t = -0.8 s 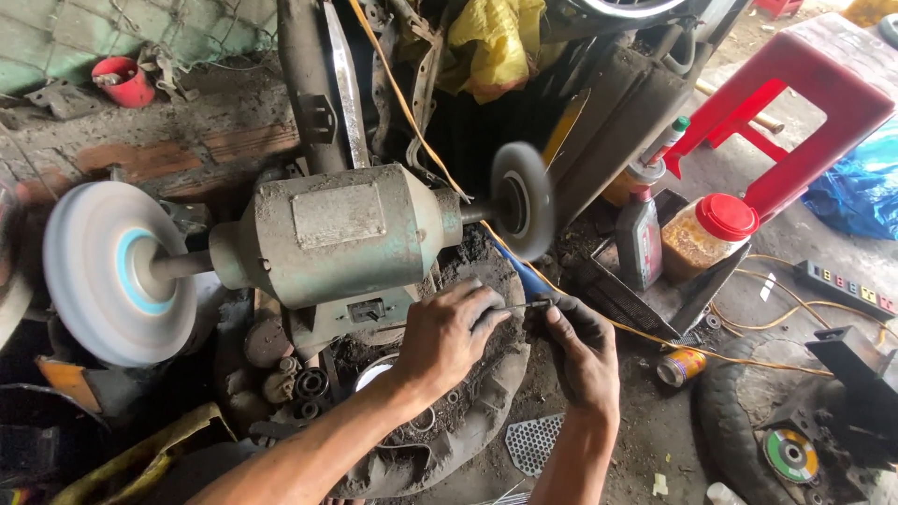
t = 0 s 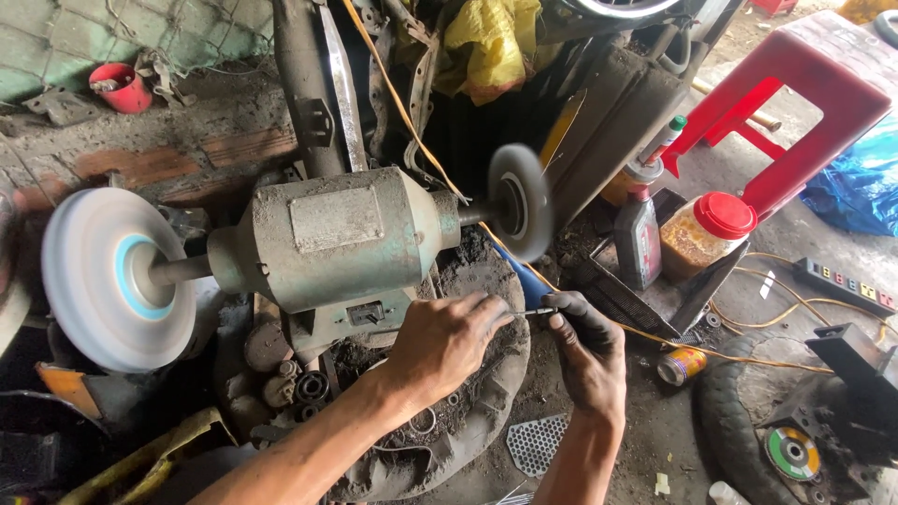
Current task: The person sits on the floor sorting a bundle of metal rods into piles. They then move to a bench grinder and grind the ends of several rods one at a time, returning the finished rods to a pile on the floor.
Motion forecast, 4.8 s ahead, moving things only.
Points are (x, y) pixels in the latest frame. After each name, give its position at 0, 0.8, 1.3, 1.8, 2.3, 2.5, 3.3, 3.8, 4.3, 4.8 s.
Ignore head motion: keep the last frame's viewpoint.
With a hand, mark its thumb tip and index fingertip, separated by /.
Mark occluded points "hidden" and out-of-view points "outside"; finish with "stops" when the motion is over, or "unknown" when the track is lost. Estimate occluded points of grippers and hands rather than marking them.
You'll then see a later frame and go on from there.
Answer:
single thin metal spoke: (516, 313) (520, 315) (518, 317) (509, 319) (512, 328) (512, 330) stops
left hand: (501, 318)/(504, 308) (501, 323)/(498, 317) (508, 325)/(503, 315) (499, 318)/(491, 318) (510, 329)/(496, 329) (509, 330)/(496, 331) (511, 334)/(504, 327) stops
right hand: (551, 315)/(546, 303) (559, 317)/(555, 308) (564, 318)/(558, 306) (557, 322)/(546, 332) (568, 323)/(555, 335) (565, 329)/(555, 337) (580, 323)/(551, 349) (568, 329)/(558, 364) (570, 332)/(555, 350) (596, 332)/(551, 360)

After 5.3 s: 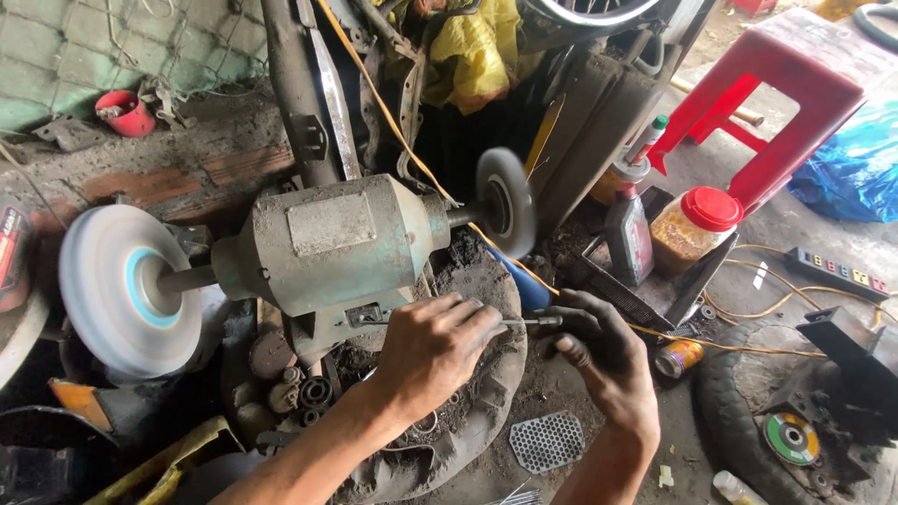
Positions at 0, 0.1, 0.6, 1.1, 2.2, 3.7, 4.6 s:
single thin metal spoke: (507, 323) (510, 325) (493, 327) (497, 443) outside outside outside
left hand: (500, 323)/(495, 319) (500, 326)/(496, 320) (465, 338)/(468, 320) (397, 424)/(444, 393) outside outside outside
right hand: (560, 341)/(563, 296) (551, 346)/(561, 307) (564, 338)/(561, 314) (572, 394)/(584, 376) outside outside outside

